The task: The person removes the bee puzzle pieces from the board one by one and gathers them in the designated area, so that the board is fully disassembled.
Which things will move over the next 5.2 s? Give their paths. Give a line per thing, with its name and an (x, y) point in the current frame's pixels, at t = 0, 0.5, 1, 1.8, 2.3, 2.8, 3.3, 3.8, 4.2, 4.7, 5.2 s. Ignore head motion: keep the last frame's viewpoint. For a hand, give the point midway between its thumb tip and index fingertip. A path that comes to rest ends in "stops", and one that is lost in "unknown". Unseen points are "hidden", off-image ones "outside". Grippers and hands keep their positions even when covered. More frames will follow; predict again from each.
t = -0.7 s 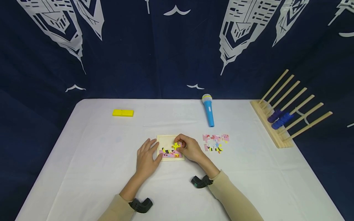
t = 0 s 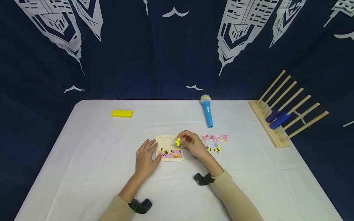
yellow puzzle piece with pink edge: (179, 142) (222, 142) (226, 146) stops
pink corner puzzle piece with bee stripes: (162, 153) (162, 153) (162, 153) (162, 153) (162, 153) (162, 153) (161, 154) (161, 153) (162, 153) (162, 152) (174, 144)
right hand: (184, 140) (226, 139) (232, 144) (200, 139) (168, 146) (165, 149) (164, 151) (165, 153) (165, 153) (165, 152) (178, 143)

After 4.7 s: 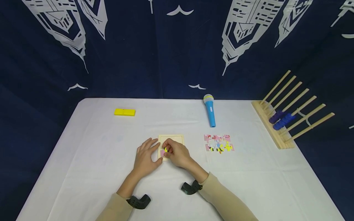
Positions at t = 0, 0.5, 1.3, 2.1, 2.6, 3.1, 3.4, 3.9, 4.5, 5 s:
pink corner puzzle piece with bee stripes: (165, 152) (177, 143) (213, 157) stops
right hand: (168, 151) (181, 142) (217, 156) (188, 146) (172, 150) (173, 152) stops

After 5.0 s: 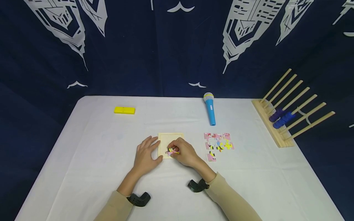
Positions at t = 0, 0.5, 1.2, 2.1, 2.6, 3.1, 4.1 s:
pink edge puzzle piece with bee stripes: (170, 151) (170, 151) (193, 141) (224, 154) (224, 156) stops
right hand: (173, 153) (174, 152) (197, 139) (228, 153) (229, 153) (222, 142) (183, 145)

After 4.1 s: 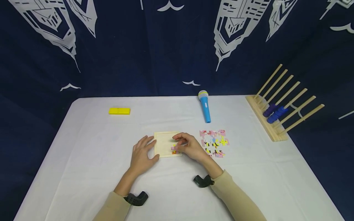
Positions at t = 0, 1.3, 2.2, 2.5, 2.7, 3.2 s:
pink corner puzzle piece with orange patch: (174, 150) (175, 149) (175, 149) (175, 149) (175, 150) (220, 143)
right hand: (178, 143) (178, 146) (178, 149) (179, 148) (180, 147) (219, 140)

